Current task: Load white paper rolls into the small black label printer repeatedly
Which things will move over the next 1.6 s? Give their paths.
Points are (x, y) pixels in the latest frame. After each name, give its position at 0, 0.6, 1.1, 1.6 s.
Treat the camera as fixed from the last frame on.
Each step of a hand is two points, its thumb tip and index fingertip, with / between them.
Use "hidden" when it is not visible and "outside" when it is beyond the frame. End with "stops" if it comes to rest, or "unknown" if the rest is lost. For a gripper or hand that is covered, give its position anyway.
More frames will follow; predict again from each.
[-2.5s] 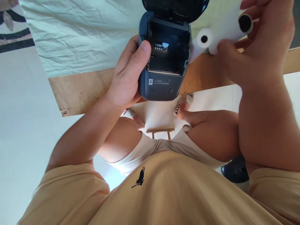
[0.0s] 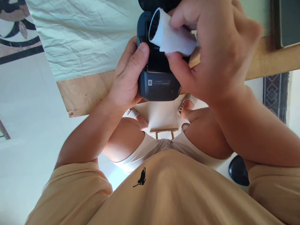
white paper roll with wide black core: (172, 34) (161, 54) (167, 59) hidden
left hand: (147, 37)/(167, 37) (146, 41)/(164, 46) (164, 76)/(158, 28) (159, 82)/(150, 24)
right hand: (180, 50)/(170, 29) (174, 60)/(169, 62) (200, 48)/(197, 6) (197, 51)/(201, 63)

